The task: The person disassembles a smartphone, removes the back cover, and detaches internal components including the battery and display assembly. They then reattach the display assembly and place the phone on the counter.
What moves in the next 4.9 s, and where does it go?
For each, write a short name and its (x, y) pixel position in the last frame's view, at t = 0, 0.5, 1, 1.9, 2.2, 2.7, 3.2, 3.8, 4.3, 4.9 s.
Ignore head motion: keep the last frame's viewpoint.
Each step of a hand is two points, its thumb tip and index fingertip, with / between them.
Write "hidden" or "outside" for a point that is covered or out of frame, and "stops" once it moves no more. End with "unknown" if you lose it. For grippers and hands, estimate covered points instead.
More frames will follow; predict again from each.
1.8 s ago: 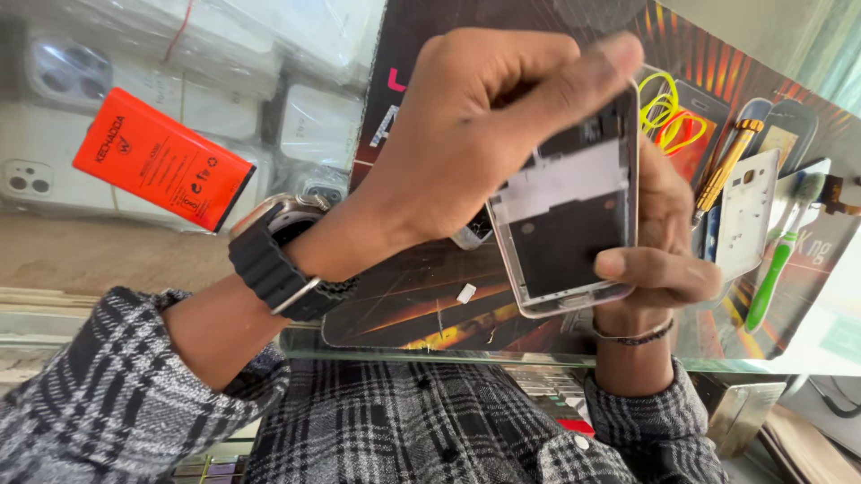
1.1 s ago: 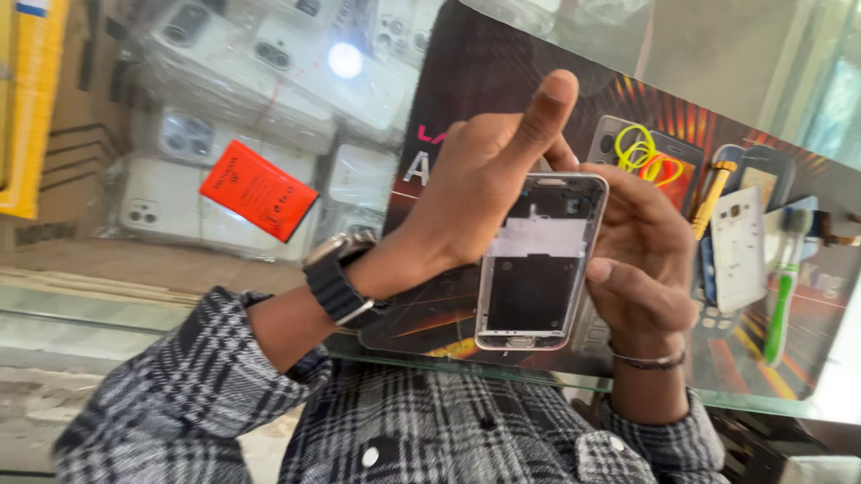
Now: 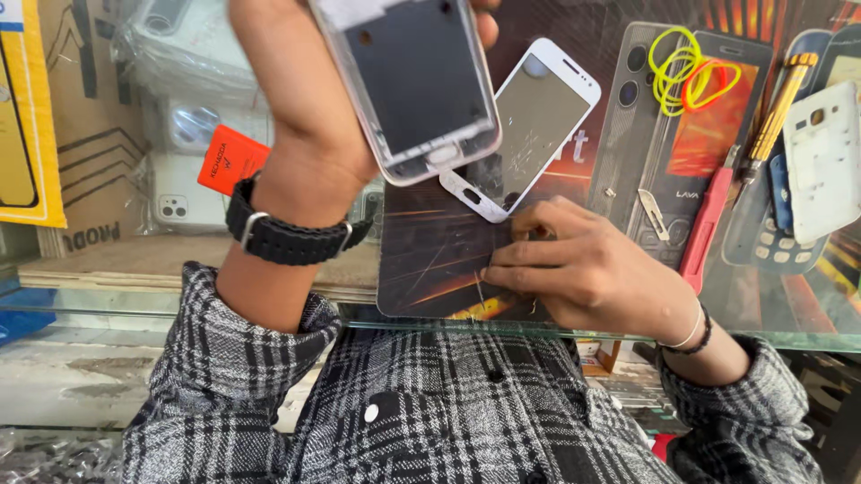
smartphone body frame: (400, 47) (411, 54) (437, 60) (439, 67) (453, 67) (486, 108) (526, 192) (546, 192) (549, 202) (571, 209)
left hand: outside outside outside/(483, 7) outside/(486, 0) outside outside/(551, 39) (512, 79)/(567, 175) (537, 162)/(503, 178) (544, 159)/(532, 149) (570, 239)/(545, 176)
right hand: (540, 287)/(490, 271) (558, 223)/(523, 205) (548, 204)/(525, 180) (540, 211)/(525, 191) (534, 214)/(521, 192) (545, 205)/(535, 176) (609, 177)/(598, 141) (602, 171)/(566, 156) (617, 152)/(558, 153) (615, 164)/(551, 193)

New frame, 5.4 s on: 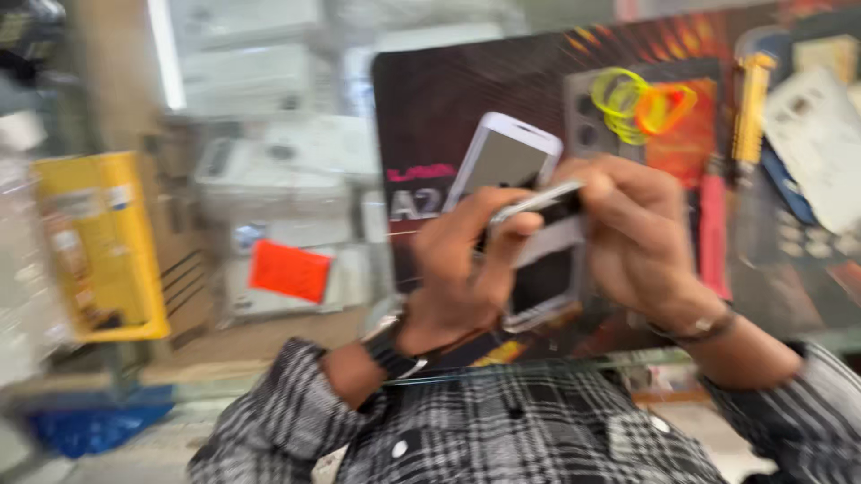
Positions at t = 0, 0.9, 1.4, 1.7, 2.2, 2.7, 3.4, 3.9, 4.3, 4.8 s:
smartphone body frame: (545, 255) (600, 282) (626, 294) (591, 275) (565, 285) (552, 292) (536, 298) stops
white cracked display assembly: (500, 168) (500, 168) (500, 168) (500, 168) (500, 168) (513, 182) (492, 94) (488, 167) (533, 215) (519, 229)
left hand: (538, 218)/(529, 201) (509, 337)/(531, 300) outside unknown

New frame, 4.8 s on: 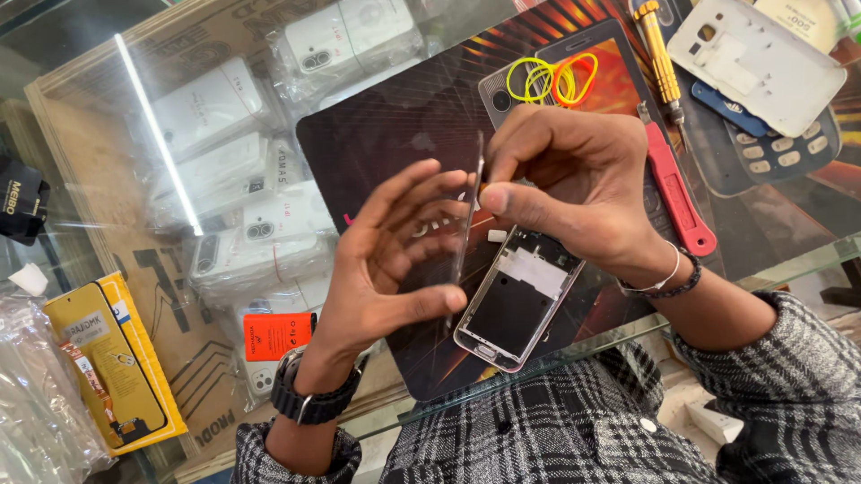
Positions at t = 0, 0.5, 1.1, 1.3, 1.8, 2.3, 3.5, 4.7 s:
white cracked display assembly: (467, 235) (461, 282) (398, 230) (404, 230) (417, 236) (414, 234) (429, 245) (459, 256)
left hand: (461, 296)/(427, 160) (449, 346)/(457, 197) (313, 201)/(433, 184) (300, 210)/(432, 182) (326, 257)/(417, 158) (286, 217)/(455, 202) (330, 298)/(460, 196) (396, 353)/(437, 187)
right hand: (495, 196)/(501, 190) (486, 249)/(502, 244) (564, 91)/(564, 87) (520, 125)/(539, 116) (475, 179)/(479, 149) (473, 176)/(473, 144) (496, 212)/(496, 197) (510, 214)/(511, 203)

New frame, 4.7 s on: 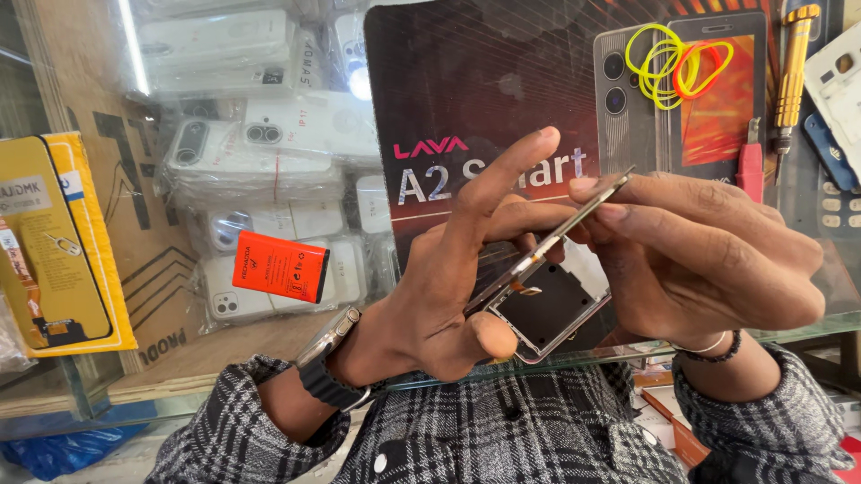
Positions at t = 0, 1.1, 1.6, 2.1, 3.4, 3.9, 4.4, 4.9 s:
white cracked display assembly: (552, 242) (520, 222) (511, 225) (516, 232) (533, 227) (540, 242) (535, 238) (534, 234)
left hand: (490, 343)/(532, 155) (456, 231)/(557, 176) (457, 238)/(560, 231) (441, 213)/(578, 230) (557, 288)/(544, 159) (603, 309)/(543, 153) (563, 296)/(534, 157) (569, 299)/(537, 151)
right hand: (594, 207)/(613, 197) (578, 180)/(599, 162) (568, 185)/(570, 174) (591, 192)/(591, 184) (572, 192)/(595, 135) (588, 199)/(609, 151) (577, 186)/(601, 139) (574, 190)/(598, 136)

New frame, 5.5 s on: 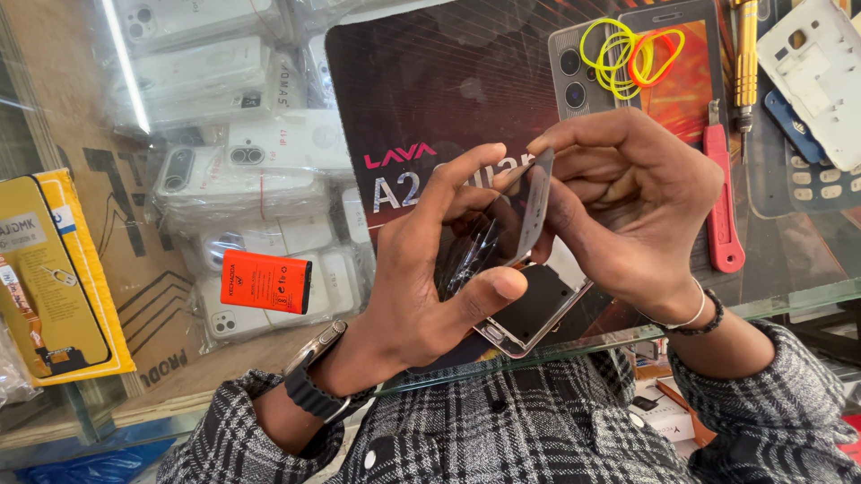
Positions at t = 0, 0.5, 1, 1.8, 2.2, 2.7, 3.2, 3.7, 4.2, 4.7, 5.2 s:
white cracked display assembly: (500, 231) (497, 229) (501, 233) (470, 225) (473, 223) (471, 198) (489, 215) stops
metal scalpel blade: hidden hidden hidden hidden hidden (570, 132) (554, 154) (555, 159) stops
left hand: (520, 281)/(493, 145) (517, 273)/(493, 147) (516, 282)/(498, 154) (399, 193)/(528, 197) (407, 168)/(517, 179) (389, 148)/(529, 156) (411, 164)/(562, 182) (409, 166)/(567, 182) (418, 169)/(561, 182) (421, 166)/(558, 185) (425, 144)/(564, 190)
right hand: (542, 170)/(551, 139) (532, 185)/(533, 142) (536, 184)/(535, 160) (644, 202)/(655, 169) (618, 200)/(611, 162) (582, 138)/(588, 99) (578, 158)/(575, 145) (575, 161)/(576, 150) (578, 162)/(579, 144) (568, 166)/(570, 148) (571, 167)/(570, 150)

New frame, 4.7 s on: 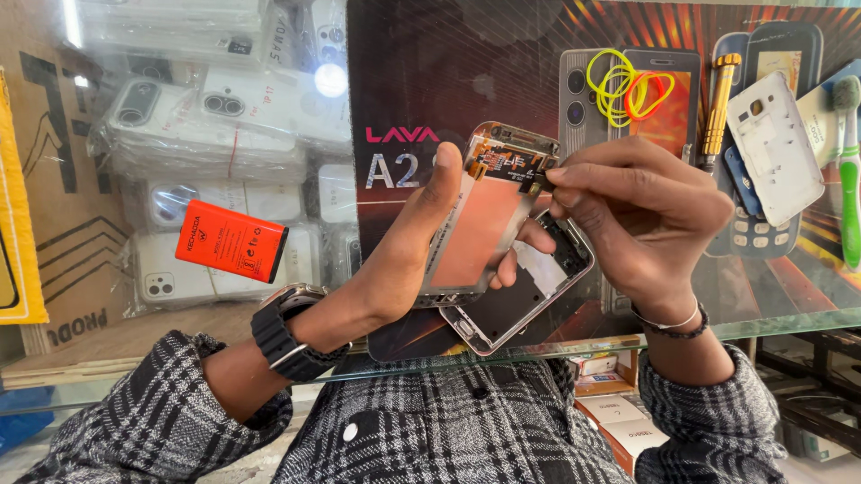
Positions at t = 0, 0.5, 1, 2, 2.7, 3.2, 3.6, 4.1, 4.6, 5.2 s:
white cracked display assembly: (487, 215) (486, 215) (399, 172) (405, 91) (271, 5) (353, 63) (474, 118) (500, 153) (501, 170) (505, 170)
metal scalpel blade: (542, 179) (544, 179) hidden hidden hidden hidden outside (647, 62) (588, 107) (568, 128)
green and white toothbrush: (849, 175) (849, 175) (849, 175) hidden outside hidden hidden hidden hidden hidden
left hand: (433, 155)/(545, 200) (437, 134)/(551, 206) (330, 88)/(459, 112) outside outside outside (420, 46)/(522, 69) (444, 78)/(551, 125) (446, 100)/(555, 140) (449, 97)/(555, 158)
right hand: (559, 184)/(564, 168) (560, 186)/(563, 170) (796, 182)/(793, 157) unknown

